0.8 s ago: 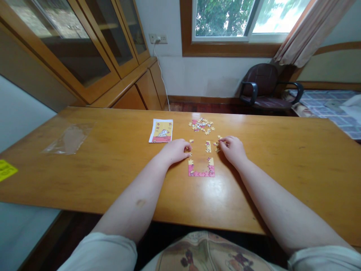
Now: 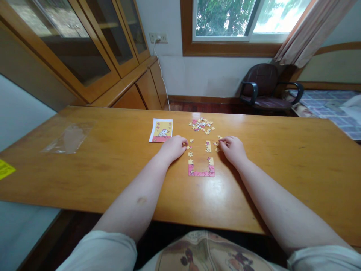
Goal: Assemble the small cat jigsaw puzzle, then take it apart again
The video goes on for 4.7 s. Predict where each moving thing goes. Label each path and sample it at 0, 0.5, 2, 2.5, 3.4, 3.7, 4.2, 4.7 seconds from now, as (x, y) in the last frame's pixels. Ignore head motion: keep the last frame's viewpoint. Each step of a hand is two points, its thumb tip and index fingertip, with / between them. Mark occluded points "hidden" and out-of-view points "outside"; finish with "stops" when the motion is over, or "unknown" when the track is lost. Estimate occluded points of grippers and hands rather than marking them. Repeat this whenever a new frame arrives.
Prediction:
left hand: (185, 147)/(187, 147) (188, 149)/(188, 148) (189, 146)/(192, 140) (187, 143)/(191, 138) (184, 139)/(187, 137) stops

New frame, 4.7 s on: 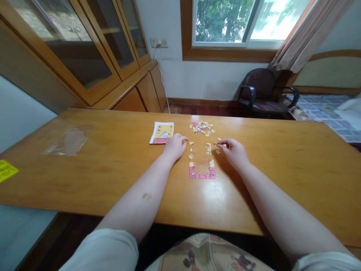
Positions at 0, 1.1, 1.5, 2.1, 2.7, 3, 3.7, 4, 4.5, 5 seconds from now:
small yellow jigsaw piece: (217, 144) (195, 143) (195, 144) (193, 145) (193, 146) (193, 146) (195, 144) stops
left hand: (185, 142)/(188, 141) (188, 143)/(193, 143) (188, 144)/(193, 143) (188, 144)/(193, 143) (188, 143)/(192, 143) (188, 143)/(192, 143) (190, 146)/(191, 144) stops
right hand: (219, 144)/(218, 146) (196, 145)/(196, 143) (195, 144)/(196, 144) (195, 146)/(195, 146) (196, 146)/(194, 147) (197, 146)/(194, 147) (198, 143)/(197, 144) (196, 146)/(196, 147) (196, 144)/(197, 145) (200, 144)/(200, 145)

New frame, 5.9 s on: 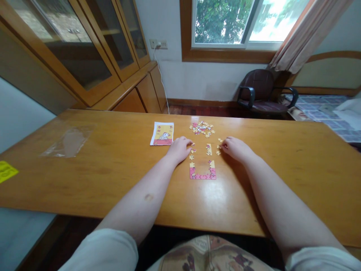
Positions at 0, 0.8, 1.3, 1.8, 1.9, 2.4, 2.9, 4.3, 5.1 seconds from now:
yellow and pink jigsaw piece: (231, 150) (231, 150) (231, 150) (231, 150) (231, 150) (230, 149) (225, 143) (202, 144) (202, 146)
right hand: (222, 147)/(223, 149) (219, 148)/(218, 147) (223, 143)/(223, 143) (238, 144)/(237, 146) (236, 146)/(236, 148) (233, 152)/(232, 152) (227, 145)/(226, 145) (204, 143)/(201, 143) (203, 144)/(202, 145)

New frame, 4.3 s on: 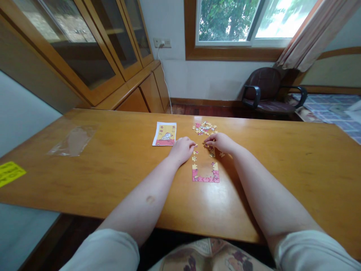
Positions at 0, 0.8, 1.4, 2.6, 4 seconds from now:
yellow and pink jigsaw piece: (205, 145) (205, 147) (202, 147) (197, 151) (200, 149)
left hand: (193, 146)/(195, 146) (193, 145)/(195, 146) (193, 146)/(195, 147) (197, 154)/(194, 154) (196, 154)/(193, 155)
right hand: (207, 144)/(204, 144) (207, 145)/(205, 146) (205, 146)/(204, 147) (199, 151)/(197, 151) (202, 148)/(201, 148)

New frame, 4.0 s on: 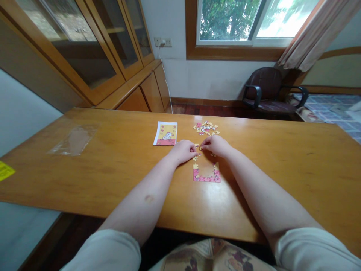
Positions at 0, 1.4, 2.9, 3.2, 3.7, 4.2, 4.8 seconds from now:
left hand: (197, 154)/(194, 155) (192, 143)/(194, 143) (183, 150)/(182, 148) (185, 151)/(184, 148) (186, 149)/(188, 149) (193, 149)/(195, 151) (190, 148)/(193, 147)
right hand: (203, 148)/(202, 148) (215, 147)/(215, 146) (235, 143)/(231, 142) (230, 148)/(228, 146) (230, 148)/(231, 149) (227, 148)/(229, 149) (223, 149)/(223, 149)

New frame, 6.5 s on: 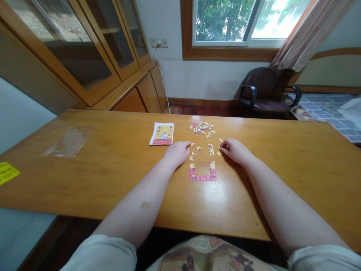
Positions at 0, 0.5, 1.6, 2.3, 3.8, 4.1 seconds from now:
small yellow jigsaw piece: (219, 147) (201, 145) (197, 148) (194, 147) stops
right hand: (221, 148)/(221, 149) (205, 146)/(202, 146) (198, 147)/(199, 148) (195, 148)/(196, 149) stops

